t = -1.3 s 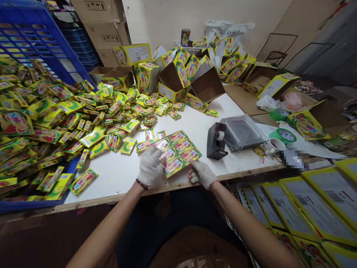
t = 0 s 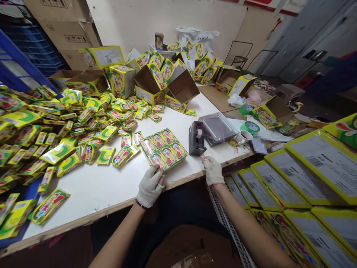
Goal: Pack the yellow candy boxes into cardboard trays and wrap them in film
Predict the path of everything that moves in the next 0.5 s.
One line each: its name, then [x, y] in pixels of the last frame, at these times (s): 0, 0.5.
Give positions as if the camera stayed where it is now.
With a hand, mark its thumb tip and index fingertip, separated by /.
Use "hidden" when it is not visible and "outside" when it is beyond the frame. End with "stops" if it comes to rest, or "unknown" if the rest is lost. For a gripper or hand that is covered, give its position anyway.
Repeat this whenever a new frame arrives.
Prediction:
left hand: [162, 175]/[164, 169] [158, 176]/[162, 176]
right hand: [201, 155]/[202, 160] [180, 168]/[184, 172]

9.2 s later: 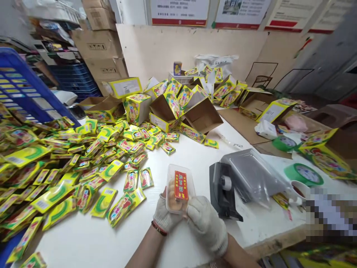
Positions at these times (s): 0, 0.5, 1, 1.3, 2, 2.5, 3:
clear plastic snack container with red label: [180, 189] [181, 191] [174, 192] [175, 190] [170, 189] [178, 195] [171, 192]
left hand: [170, 182]/[181, 183] [173, 184]/[180, 185] [169, 185]/[175, 187] [168, 185]/[175, 186] [167, 184]/[174, 179] [174, 189]/[179, 189] [164, 185]/[175, 186]
right hand: [185, 209]/[186, 214] [182, 214]/[183, 221] [179, 211]/[174, 214] [180, 208]/[175, 213] [178, 202]/[174, 199] [174, 206]/[174, 213] [181, 208]/[177, 203]

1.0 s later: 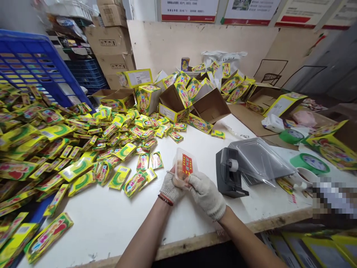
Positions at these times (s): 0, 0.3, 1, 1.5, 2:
right hand: [190, 183]/[186, 184] [191, 180]/[187, 184] [189, 175]/[185, 173] [186, 177]/[185, 182] [192, 178]/[189, 174]

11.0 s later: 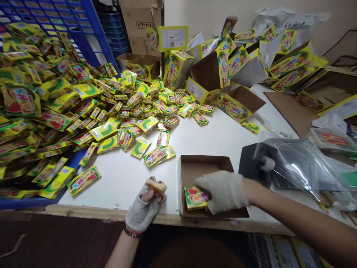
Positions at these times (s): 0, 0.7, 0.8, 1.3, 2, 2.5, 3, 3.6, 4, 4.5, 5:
round pastry: [156, 186] [159, 191] [158, 189] [160, 189] [160, 189] [158, 189] [159, 187] [159, 188] [159, 187] [155, 168] [146, 185]
open cardboard tray: [211, 186] [211, 186] [211, 186] [211, 186] [211, 186] [211, 186] [211, 186] [206, 186] [204, 181] [194, 185] [194, 192]
yellow candy box: [196, 197] [194, 207] stops
yellow candy box: [155, 156] [150, 159] [150, 155] [198, 193] [178, 184] stops
yellow candy box: [168, 153] [168, 153] [168, 153] [168, 153] [168, 153] [157, 155] [203, 185] [185, 168] [184, 166] [178, 169] [178, 169]
yellow candy box: [163, 138] [163, 138] [163, 138] [163, 138] [163, 138] [163, 138] [163, 138] [163, 138] [163, 138] [163, 138] [175, 160]
left hand: [153, 190]/[155, 182] [155, 196]/[156, 186] [155, 196]/[156, 185] [156, 194]/[156, 187] [156, 193]/[157, 184] [155, 195]/[156, 186] [154, 192]/[156, 183] [155, 192]/[156, 184] [156, 192]/[157, 183] [153, 172]/[152, 167] [144, 192]/[144, 183]
right hand: [207, 205]/[201, 190] [158, 159]/[150, 155] [158, 162]/[147, 149] [206, 180]/[200, 177] [192, 173]/[189, 169] [162, 162]/[155, 153] [201, 172]/[191, 177] [190, 168]/[184, 161] [187, 194]/[181, 172] [187, 195]/[185, 171] unknown

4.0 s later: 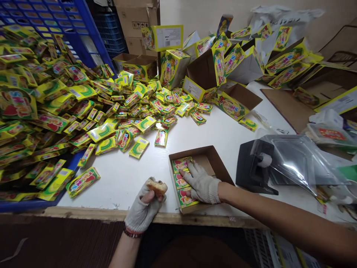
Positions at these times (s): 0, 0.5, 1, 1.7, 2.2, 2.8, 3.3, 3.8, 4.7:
round pastry: [157, 186] [152, 168] [144, 185] [148, 186] [149, 189] [145, 192] [148, 188] [146, 190] [147, 187]
open cardboard tray: [201, 179] [190, 183] [191, 189] stops
yellow candy box: [161, 138] [161, 138] [177, 165] [195, 196] [198, 207] [203, 205] stops
yellow candy box: [139, 147] [139, 147] [139, 147] [139, 147] [139, 147] [138, 147] [202, 186] [199, 188] [200, 184]
left hand: [153, 191]/[154, 183] [150, 171]/[149, 166] [141, 191]/[141, 183] [146, 190]/[146, 183] [145, 193]/[146, 187] [139, 196]/[143, 187] [144, 192]/[145, 183] stops

